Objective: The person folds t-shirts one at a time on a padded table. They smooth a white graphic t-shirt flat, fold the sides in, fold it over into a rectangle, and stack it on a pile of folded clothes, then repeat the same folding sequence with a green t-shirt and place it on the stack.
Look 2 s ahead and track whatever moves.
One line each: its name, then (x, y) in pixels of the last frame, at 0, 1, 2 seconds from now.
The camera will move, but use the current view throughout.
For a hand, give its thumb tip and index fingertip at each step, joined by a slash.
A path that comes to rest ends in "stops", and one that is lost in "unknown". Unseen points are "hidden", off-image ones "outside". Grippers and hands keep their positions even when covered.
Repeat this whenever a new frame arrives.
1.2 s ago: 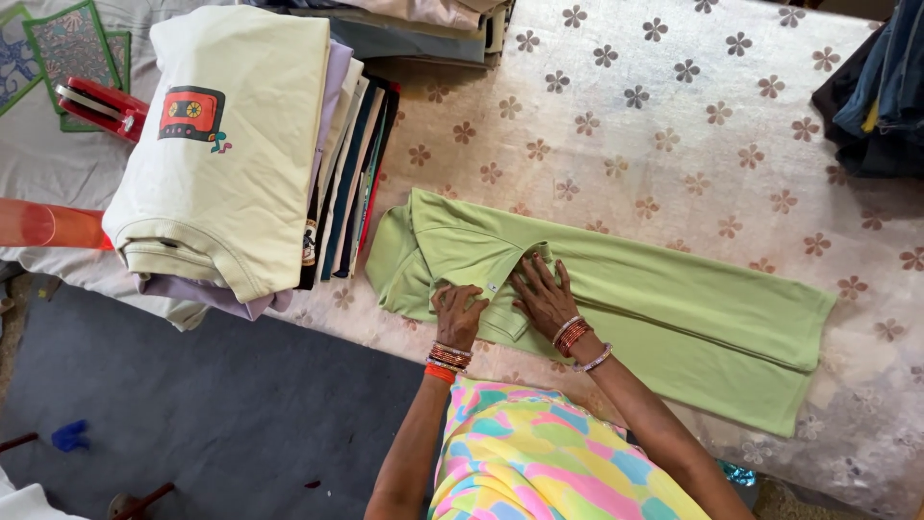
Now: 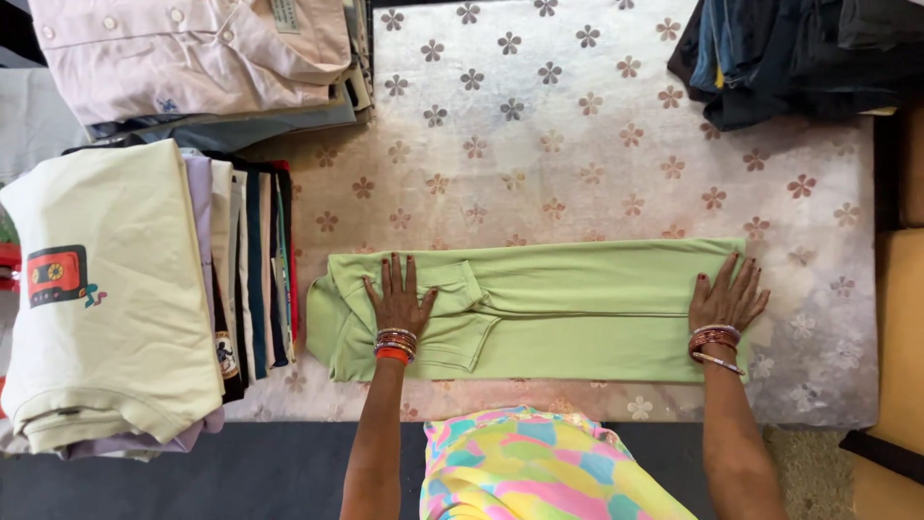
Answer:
light green t-shirt: (531, 311) (536, 308) (435, 303)
left hand: (434, 289)/(407, 256) (447, 335)/(425, 308) (329, 394)/(306, 371)
right hand: (701, 276)/(736, 251) (717, 293)/(758, 298) (429, 269)/(447, 243)

